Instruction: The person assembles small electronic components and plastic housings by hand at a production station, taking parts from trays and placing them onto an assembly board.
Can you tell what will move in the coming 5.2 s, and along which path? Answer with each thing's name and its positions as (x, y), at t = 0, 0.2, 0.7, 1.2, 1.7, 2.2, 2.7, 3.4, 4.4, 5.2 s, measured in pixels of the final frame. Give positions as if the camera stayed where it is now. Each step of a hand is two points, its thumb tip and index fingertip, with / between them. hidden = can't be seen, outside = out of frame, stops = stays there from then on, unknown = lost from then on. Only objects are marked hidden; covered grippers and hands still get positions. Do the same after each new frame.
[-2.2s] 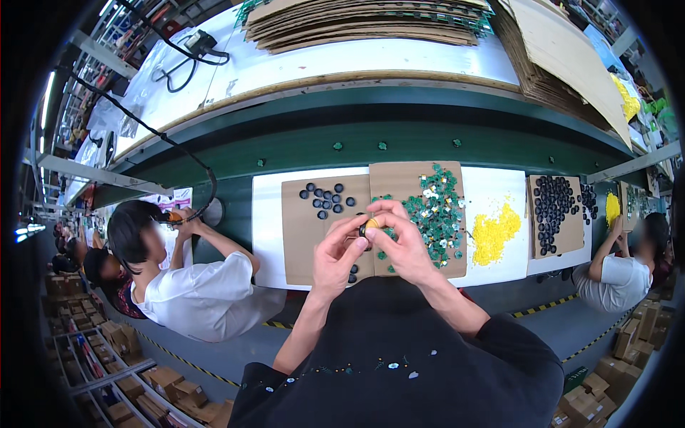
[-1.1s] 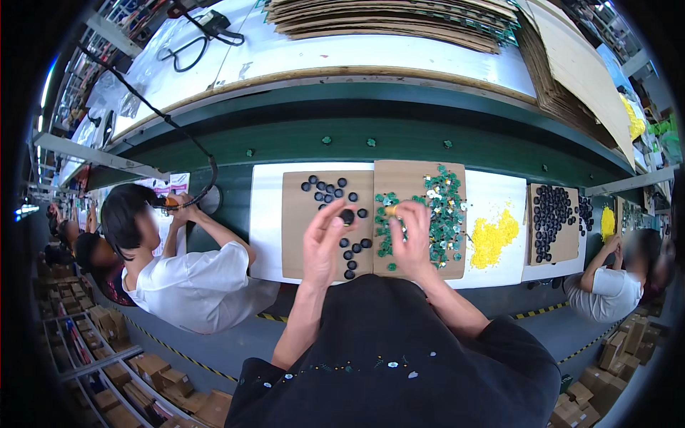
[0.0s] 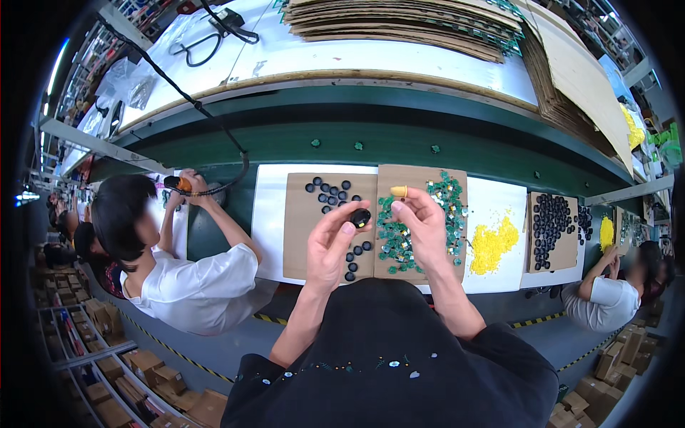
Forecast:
round black plastic housing: (360, 217) (363, 220) (364, 221) (367, 224) (371, 216) (363, 197) (422, 137) (404, 141) stops
small green circuit board: (394, 203) (375, 220) (366, 222) (369, 224) (371, 215) (363, 199) (421, 136) (404, 140) stops
bunch of round black housings: (330, 193) (330, 193) (330, 193) (330, 193) (330, 193) (330, 193) (330, 193) (334, 192) (343, 215) (343, 215)
left hand: (352, 228)/(355, 201) (360, 233)/(362, 205) (365, 238)/(360, 207) (367, 238)/(361, 208) (366, 230)/(367, 207) (359, 231)/(355, 216) (327, 270)/(319, 253) (338, 193)/(322, 175) (363, 257)/(367, 255) (323, 250)/(326, 246)
right hand: (397, 206)/(394, 198) (386, 218)/(385, 210) (375, 228)/(375, 220) (375, 236)/(376, 230) (382, 217)/(383, 210) (366, 225)/(366, 220) (433, 157)/(434, 157) (468, 230)/(469, 230) (454, 249)/(453, 251) (470, 233)/(469, 231)

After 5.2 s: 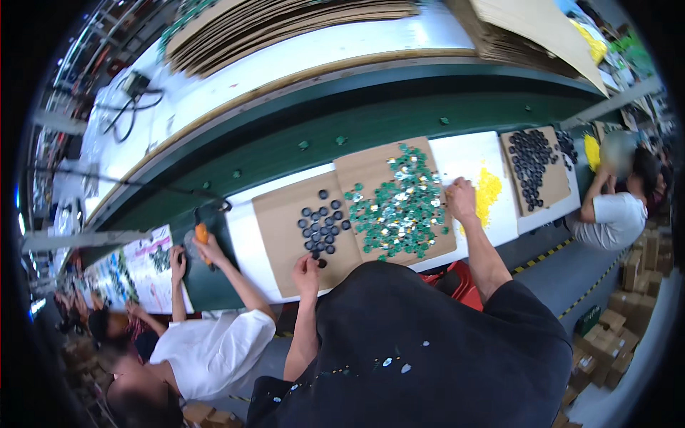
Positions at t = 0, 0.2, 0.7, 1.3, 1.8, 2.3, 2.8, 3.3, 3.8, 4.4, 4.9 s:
round black plastic housing: (322, 263) (322, 263) (323, 263) (341, 233) (342, 237) (342, 232) (351, 236) (352, 231) stops
left hand: (310, 259)/(312, 254) (309, 256)/(307, 253) (317, 249)/(315, 248) (333, 238)/(333, 222) (344, 247)/(340, 225) (350, 244)/(345, 224) (354, 246)/(353, 226) (356, 241)/(352, 219) (353, 240)/(349, 219) (356, 242)/(353, 221) (342, 231)/(344, 215)
right hand: (451, 194)/(450, 193) (452, 196)/(451, 196) (447, 187)/(446, 184) (347, 239)/(346, 236) (351, 234)/(351, 238) (354, 228)/(362, 239) (360, 232)/(374, 242) (365, 223)/(374, 235) (362, 223)/(371, 234) (365, 227)/(371, 233) (356, 238)/(354, 233)

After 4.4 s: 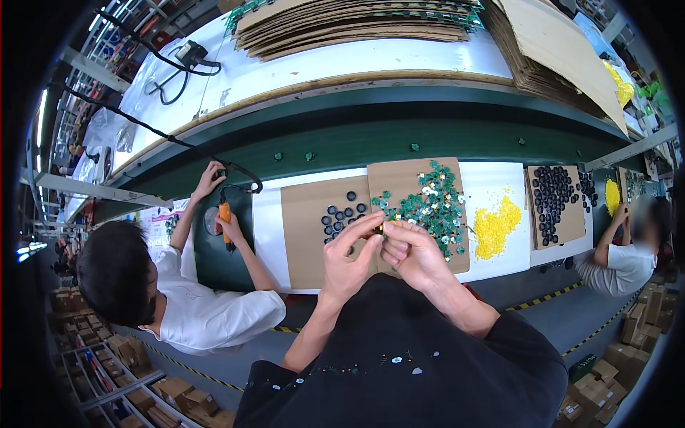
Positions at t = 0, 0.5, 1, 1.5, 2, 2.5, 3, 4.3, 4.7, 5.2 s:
round black plastic housing: (380, 229) (376, 228) (333, 223) (334, 243) (328, 248) (312, 248) (353, 249) (345, 229) (355, 232) (371, 241)
small green circuit board: hidden hidden hidden hidden hidden (395, 261) (411, 256) (358, 228) (357, 231) (373, 241)
left hand: (378, 241)/(380, 220) (367, 230)/(372, 215) (325, 227)/(324, 207) (323, 248)/(322, 227) (317, 249)/(322, 230) (301, 247)/(309, 232) (344, 248)/(349, 232) (342, 238)/(346, 216) (357, 248)/(353, 221) (372, 254)/(367, 228)
right hand: (390, 227)/(395, 235) (379, 237)/(378, 232) (394, 200)/(392, 193) (406, 196)/(405, 191) (464, 227)/(465, 223) (399, 267)/(401, 263) (417, 261)/(418, 257) (367, 229)/(365, 222) (365, 234)/(364, 228) (382, 248)/(383, 244)

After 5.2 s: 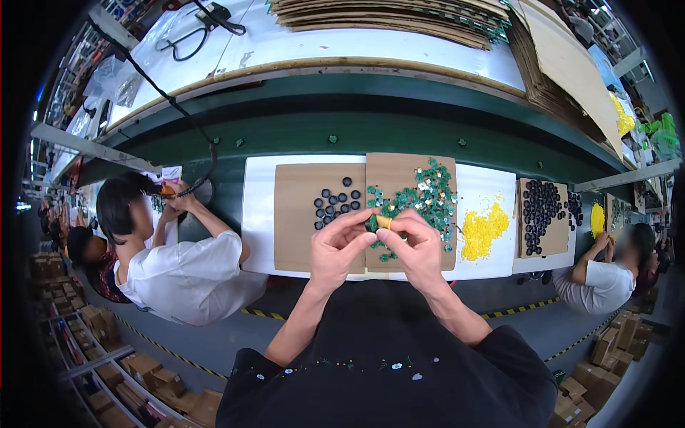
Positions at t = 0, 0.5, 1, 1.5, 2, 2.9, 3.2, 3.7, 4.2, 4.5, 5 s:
round black plastic housing: (371, 224) (350, 211) (330, 212) (328, 220) (328, 228) (333, 233) (331, 236) (327, 237) (326, 214) (323, 153) (303, 148)
small green circuit board: (374, 224) (350, 210) (327, 210) (327, 219) (324, 226) (331, 231) hidden hidden hidden (323, 152) (304, 147)
left hand: (371, 237)/(369, 210) (354, 222)/(356, 198) (338, 218)/(339, 201) (338, 225)/(331, 214) (339, 232)/(328, 218) (342, 243)/(324, 227) (341, 245)/(324, 232) (341, 246)/(322, 226) (344, 218)/(335, 199) (329, 155)/(328, 150) (318, 169)/(318, 163)
right hand: (382, 232)/(383, 228) (368, 226)/(368, 217) (352, 225)/(348, 215) (351, 231)/(347, 222) (349, 238)/(353, 229) (353, 236)/(354, 229) (353, 237)/(352, 232) (355, 236)/(354, 227) (363, 223)/(362, 217) (400, 218)/(394, 217) (434, 240)/(430, 243)

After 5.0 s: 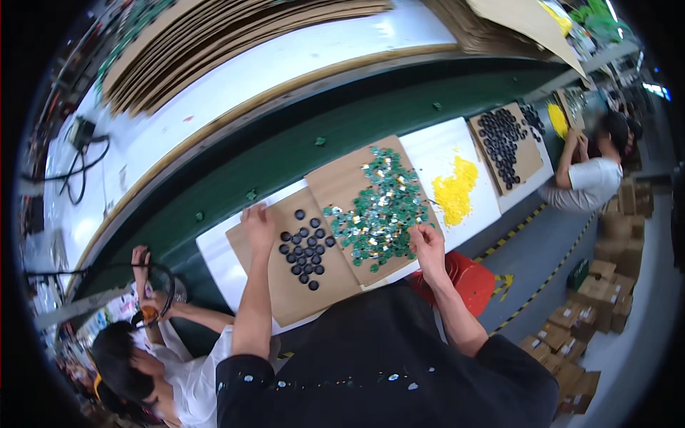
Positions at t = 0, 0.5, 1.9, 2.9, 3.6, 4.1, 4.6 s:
round black plastic housing: hidden (282, 240) (328, 274) (336, 276) (338, 275) (333, 264) (303, 266)
left hand: (264, 213)/(261, 207) (280, 242)/(277, 236) (330, 288)/(313, 260) (342, 287)/(332, 275) (344, 287)/(331, 274) (324, 268)/(329, 247) (295, 273)/(292, 248)
right hand: (412, 230)/(409, 234) (431, 180)/(432, 181) (338, 278)/(336, 278) (346, 276)/(343, 277) (347, 278)/(347, 281) (341, 275)/(341, 273) (385, 189)/(380, 182)

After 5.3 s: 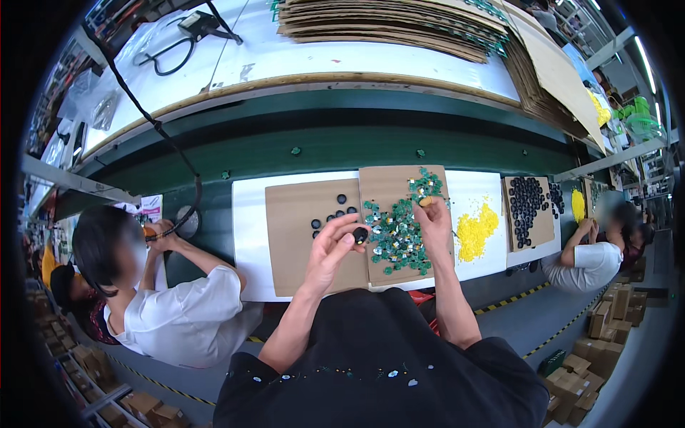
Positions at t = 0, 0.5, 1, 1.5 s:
round black plastic housing: (360, 234) (369, 238) (374, 242) (376, 239)
small green circuit board: (418, 202) (382, 239) stops
left hand: (351, 237)/(356, 215) (360, 246)/(367, 222) (372, 259)/(376, 230) (376, 256)/(375, 227)
right hand: (414, 210)/(420, 205) (385, 243)/(389, 233) (384, 246)/(386, 229) (392, 242)/(397, 226)

